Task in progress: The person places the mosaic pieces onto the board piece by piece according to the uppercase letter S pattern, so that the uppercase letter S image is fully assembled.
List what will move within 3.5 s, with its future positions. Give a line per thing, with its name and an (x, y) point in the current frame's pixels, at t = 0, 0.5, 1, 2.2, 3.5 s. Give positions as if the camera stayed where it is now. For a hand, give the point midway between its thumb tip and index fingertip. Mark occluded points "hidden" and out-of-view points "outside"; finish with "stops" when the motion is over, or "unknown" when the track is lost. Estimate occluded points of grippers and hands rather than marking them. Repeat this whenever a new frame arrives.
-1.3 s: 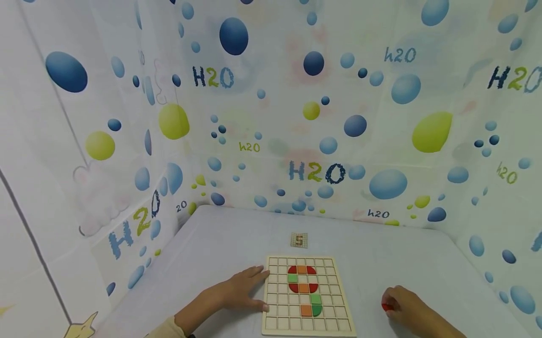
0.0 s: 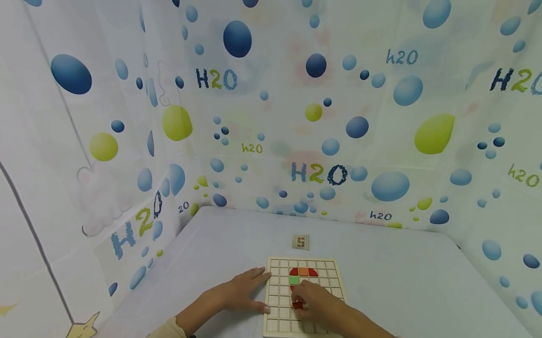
right hand: (288, 310) (284, 317) (287, 316) (292, 316) (344, 266)

